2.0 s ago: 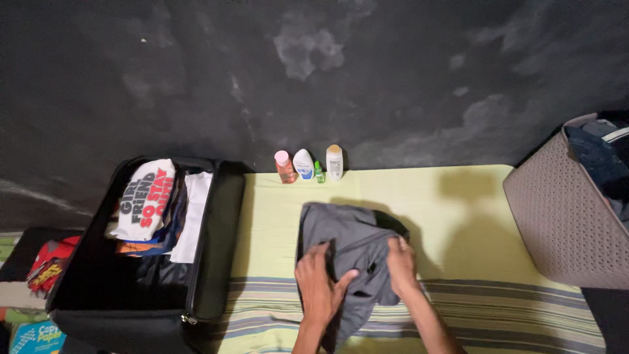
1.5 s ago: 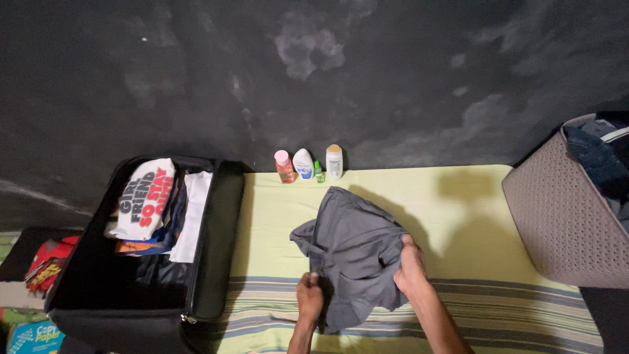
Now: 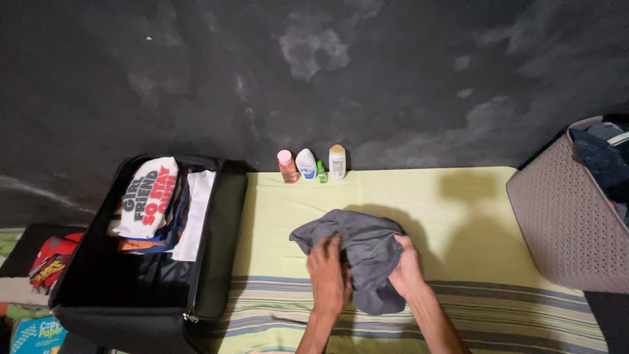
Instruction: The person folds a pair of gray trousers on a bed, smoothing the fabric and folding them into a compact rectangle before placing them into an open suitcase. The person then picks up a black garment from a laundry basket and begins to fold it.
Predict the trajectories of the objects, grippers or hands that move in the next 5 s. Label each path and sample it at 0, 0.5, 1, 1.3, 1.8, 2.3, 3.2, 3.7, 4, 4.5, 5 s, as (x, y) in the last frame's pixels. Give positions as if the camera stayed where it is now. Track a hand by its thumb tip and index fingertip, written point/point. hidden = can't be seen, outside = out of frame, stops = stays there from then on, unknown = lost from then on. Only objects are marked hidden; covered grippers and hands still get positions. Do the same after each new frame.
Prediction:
gray trousers: (362, 252) (354, 251) (352, 253) (358, 261) (356, 258) (354, 261) (357, 261) (354, 262) (358, 261) (364, 262) (358, 263)
left hand: (341, 268)/(333, 238) (318, 237)/(326, 247) (321, 232)/(325, 242) (335, 251)/(327, 246) (321, 241)/(324, 250) (323, 237)/(329, 243) (324, 247)/(323, 250) (331, 242)/(330, 244) (354, 255)/(331, 240) (353, 267)/(348, 244) (322, 250)/(332, 250)
right hand: (398, 236)/(387, 233) (371, 266)/(382, 224) (362, 251)/(370, 242) (374, 238)/(362, 240) (356, 261)/(373, 235) (364, 249)/(364, 242) (370, 236)/(385, 237) (354, 254)/(355, 248) (362, 247)/(364, 248) (381, 228)/(374, 230) (370, 261)/(381, 234)

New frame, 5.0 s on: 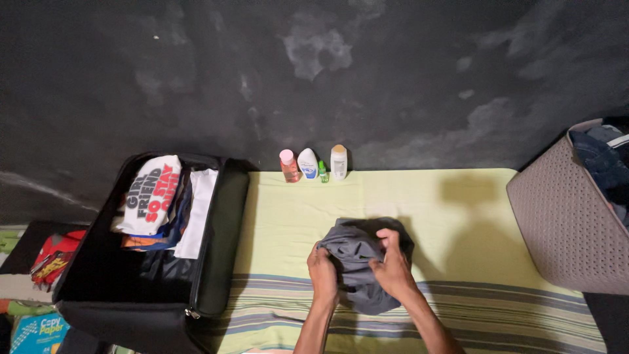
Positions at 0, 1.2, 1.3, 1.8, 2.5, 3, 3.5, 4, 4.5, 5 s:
left hand: (324, 250)/(333, 250) (336, 247)/(331, 260) (333, 245)/(329, 260) (346, 250)/(340, 257) (357, 256)/(348, 249) (349, 261)/(342, 257) (338, 249)/(338, 250) (338, 244)/(333, 245) (341, 245)/(342, 243) (328, 242)/(339, 236)
right hand: (372, 261)/(383, 234) (390, 235)/(393, 229) (388, 239)/(388, 234) (367, 242)/(368, 239) (377, 231)/(374, 234) (392, 222)/(385, 223) (365, 248)/(368, 236) (366, 246)/(360, 243) (358, 255)/(368, 222) (367, 255)/(371, 233)

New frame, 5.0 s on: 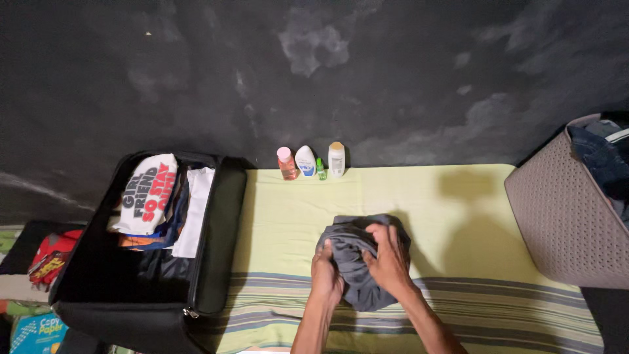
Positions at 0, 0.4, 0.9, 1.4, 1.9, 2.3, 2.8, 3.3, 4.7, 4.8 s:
left hand: (327, 240)/(338, 234) (356, 251)/(332, 230) (345, 266)/(333, 233) (335, 235)/(344, 238) (334, 235)/(342, 243) (362, 254)/(334, 237) (345, 263)/(337, 240) (357, 250)/(346, 245) (338, 241)/(340, 243) (336, 241)/(339, 243)
right hand: (366, 252)/(370, 230) (362, 245)/(363, 240) (381, 226)/(379, 229) (368, 245)/(370, 231) (355, 255)/(361, 243) (364, 244)/(370, 244) (380, 235)/(375, 235) (377, 231)/(372, 242) (352, 253)/(362, 244) (350, 254)/(357, 249)

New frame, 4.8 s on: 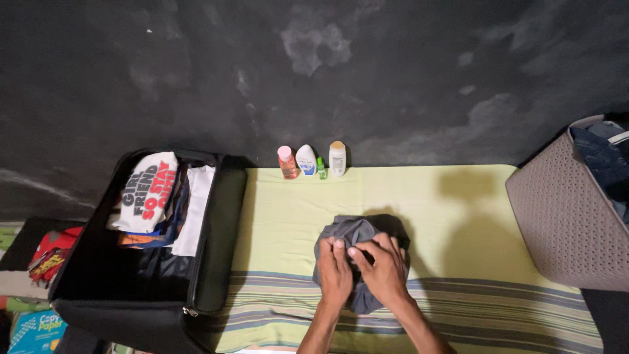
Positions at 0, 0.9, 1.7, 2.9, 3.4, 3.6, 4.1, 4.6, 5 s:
left hand: (338, 241)/(341, 242) (343, 263)/(329, 242) (336, 232)/(337, 236) (352, 255)/(343, 251) (355, 255)/(347, 228) (355, 249)/(348, 239) (345, 249)/(335, 242) (326, 242)/(328, 246) (326, 240)/(326, 235)
right hand: (352, 254)/(359, 249) (394, 224)/(386, 221) (363, 239)/(366, 235) (385, 228)/(381, 227) (376, 241)/(367, 232) (371, 239)/(362, 234) (378, 230)/(363, 229) (389, 229)/(385, 226) (360, 253)/(366, 236)

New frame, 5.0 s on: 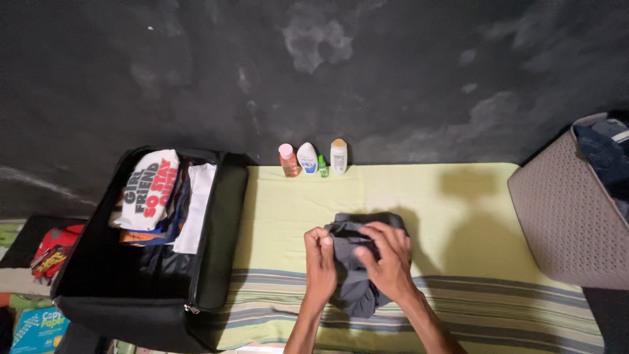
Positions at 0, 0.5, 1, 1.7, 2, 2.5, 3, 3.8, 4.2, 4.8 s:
gray trousers: (356, 261) (369, 256) (373, 251) (364, 254) (382, 257) (381, 256) (379, 257) (388, 254) (391, 250) (393, 247)
left hand: (327, 238)/(327, 233) (345, 248)/(328, 226) (347, 263)/(326, 243) (344, 266)/(337, 248) (339, 261)/(318, 255) (362, 256)/(352, 251) (339, 243)/(331, 246) (351, 259)/(339, 258) (348, 261)/(343, 250) (353, 274)/(340, 247)
right hand: (361, 251)/(367, 234) (400, 223)/(394, 229) (414, 220)/(428, 208) (393, 243)/(386, 239) (440, 227)/(443, 224) (387, 258)/(412, 232) (414, 236)/(433, 224) (375, 257)/(386, 228) (402, 233)/(403, 237) (371, 271)/(380, 249)

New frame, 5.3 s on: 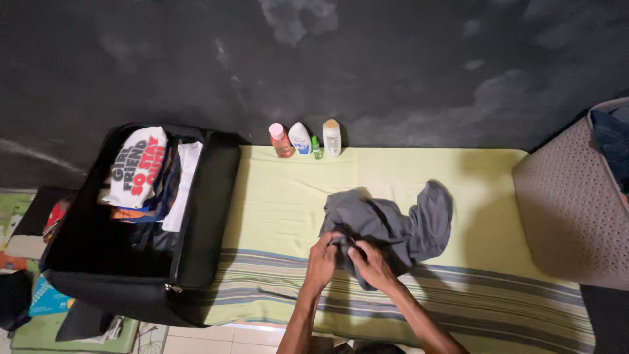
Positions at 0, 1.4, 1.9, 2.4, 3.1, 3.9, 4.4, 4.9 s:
gray trousers: (381, 232) (366, 233) (366, 233) (361, 234) (366, 234) (357, 227) (352, 226) (350, 226)
left hand: (332, 246)/(339, 236) (307, 246)/(306, 245) (306, 241)/(294, 230) (320, 240)/(321, 239) (334, 275)/(316, 236) (282, 228)/(286, 240) (266, 247)/(257, 229) (331, 224)/(327, 219)
right hand: (352, 253)/(356, 246) (345, 259)/(352, 253) (352, 255)/(355, 248) (352, 245)/(362, 224) (373, 231)/(378, 223) (393, 237)/(391, 221) (388, 203)/(385, 193) (335, 256)/(349, 224)

